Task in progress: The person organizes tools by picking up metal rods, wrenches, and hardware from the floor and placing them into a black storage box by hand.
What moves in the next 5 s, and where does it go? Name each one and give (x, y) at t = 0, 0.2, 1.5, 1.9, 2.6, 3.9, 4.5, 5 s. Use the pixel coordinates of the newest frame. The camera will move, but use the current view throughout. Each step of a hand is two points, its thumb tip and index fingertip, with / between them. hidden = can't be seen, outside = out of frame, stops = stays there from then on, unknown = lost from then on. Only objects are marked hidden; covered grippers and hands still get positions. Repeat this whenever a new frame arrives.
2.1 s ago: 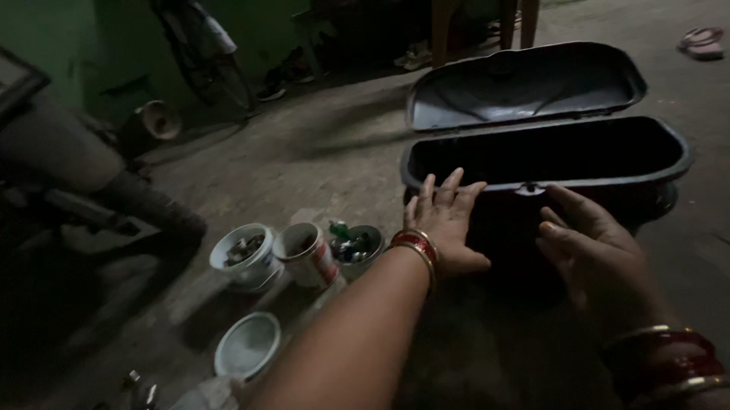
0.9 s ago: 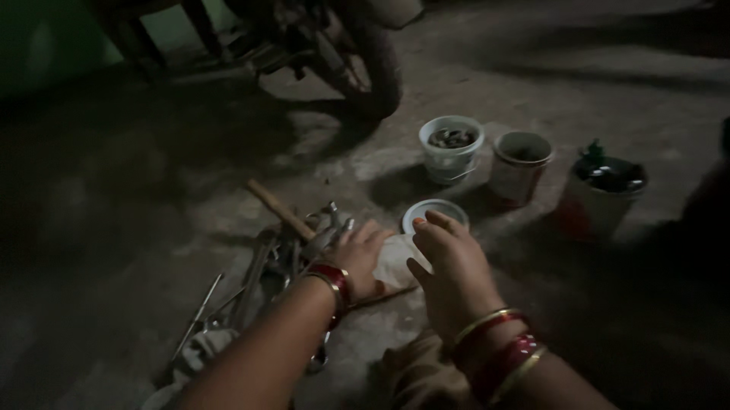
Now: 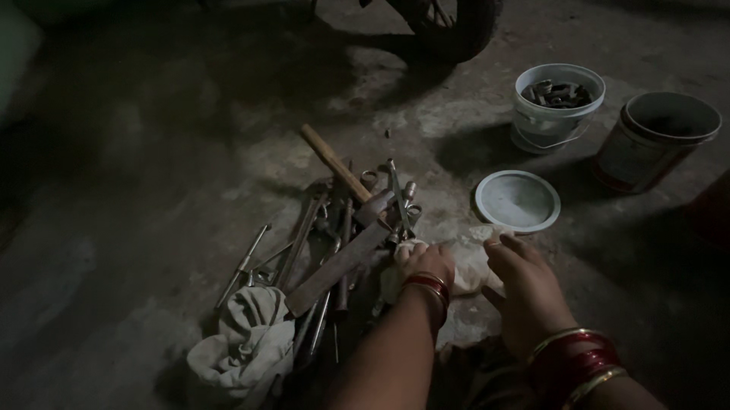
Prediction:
white wrapped bundle: (454, 262) (460, 260) outside hidden outside hidden hidden hidden
left hand: (443, 262)/(440, 256) (458, 249)/(458, 243) unknown
right hand: (491, 237)/(501, 236) (509, 249)/(518, 234) unknown

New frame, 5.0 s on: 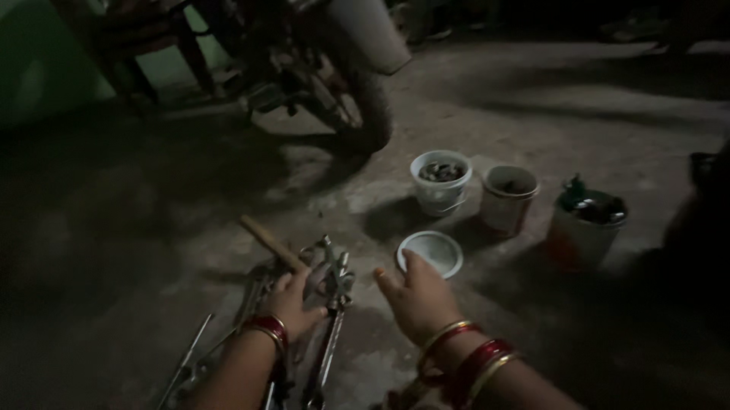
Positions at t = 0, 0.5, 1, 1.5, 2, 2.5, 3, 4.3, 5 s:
flat metal file: (306, 292) (298, 314) (305, 317) (312, 322) (364, 320) (478, 307) (619, 349) outside outside
left hand: (326, 310)/(309, 267) (309, 333)/(286, 304) (327, 331)/(281, 296) (316, 302)/(300, 308) (382, 315)/(377, 305) (475, 314)/(478, 305) (609, 355)/(626, 339) outside outside
right hand: (380, 271)/(404, 250) (364, 302)/(389, 279) (373, 288)/(397, 281) (454, 275)/(451, 273) (524, 294)/(519, 293) (518, 313)/(524, 285) (652, 380)/(654, 342) outside outside

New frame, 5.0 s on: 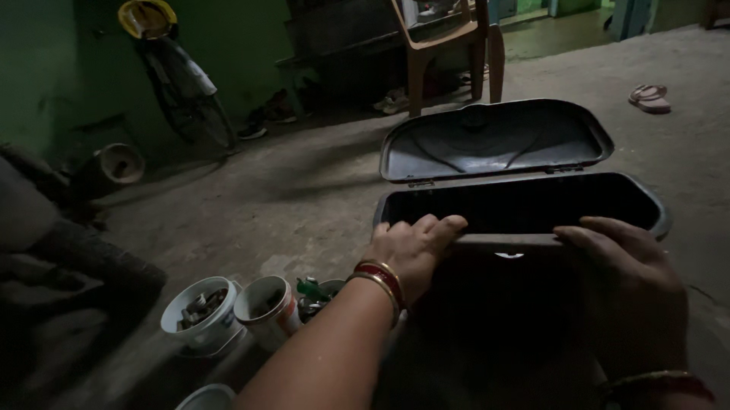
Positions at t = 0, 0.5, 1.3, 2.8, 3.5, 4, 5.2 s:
flat metal file: (508, 240) (493, 233) (490, 236) hidden hidden hidden hidden
left hand: (435, 243)/(466, 224) (464, 241)/(447, 245) (477, 248)/(448, 240) (475, 253)/(445, 238) (375, 341)/(355, 278) outside/(142, 394) outside
right hand: (578, 250)/(574, 231) (566, 234)/(552, 213) (554, 227)/(553, 227) (531, 235)/(564, 280) (505, 290)/(544, 234) outside/(262, 350) outside

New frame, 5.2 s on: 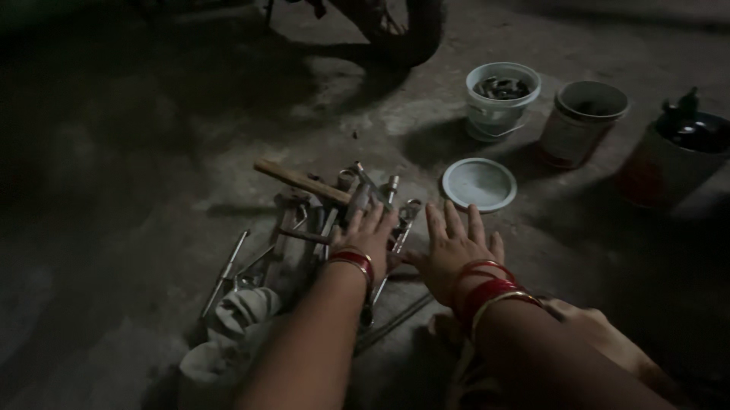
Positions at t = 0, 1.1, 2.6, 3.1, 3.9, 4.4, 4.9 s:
straight rusty metal rod: (348, 244) (360, 219) (655, 192) outside outside outside outside
left hand: (401, 260)/(394, 210) (397, 233)/(403, 231) (720, 212)/(707, 216) outside outside outside outside
right hand: (404, 252)/(432, 200) (419, 257)/(432, 208) outside outside outside outside outside

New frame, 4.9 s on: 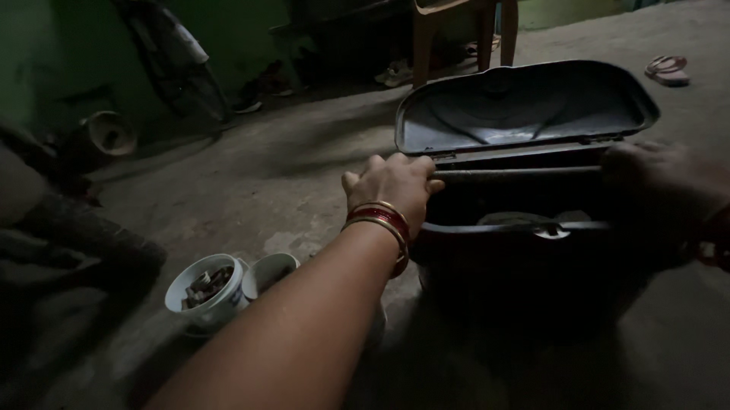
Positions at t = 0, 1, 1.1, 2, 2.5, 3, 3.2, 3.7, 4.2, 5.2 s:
left hand: (438, 180)/(429, 183) (428, 165)/(437, 160) (402, 173)/(423, 147) (467, 195)/(459, 192) (437, 237)/(428, 205) (467, 230)/(455, 220) (459, 227)/(451, 225) (478, 233)/(451, 227) (486, 185)/(466, 201) (495, 210)/(444, 169)
right hand: (608, 191)/(603, 167) (583, 227)/(585, 231) (587, 228)/(586, 232) (587, 209)/(602, 222) (584, 208)/(593, 214) (583, 229)/(582, 221) (585, 213)/(596, 220) (591, 217)/(607, 233) (591, 211)/(599, 215) (599, 199)/(656, 165)

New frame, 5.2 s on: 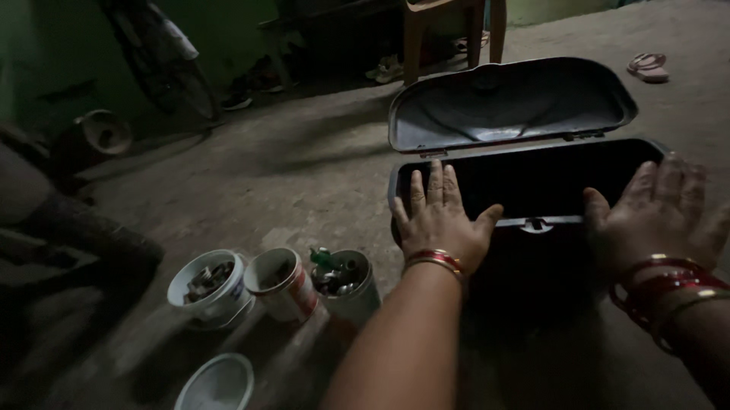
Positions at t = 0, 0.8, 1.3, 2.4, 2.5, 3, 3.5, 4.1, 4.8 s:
long L-shaped metal rod: hidden outside outside hidden hidden outside outside (528, 315) (593, 220)
left hand: (497, 206)/(444, 165) outside/(351, 401) outside outside outside outside outside (423, 313)/(429, 306) (466, 220)/(466, 211)
right hand: (595, 194)/(649, 160) outside/(494, 354) outside outside outside outside (598, 379)/(595, 347) (707, 248)/(708, 233) outside

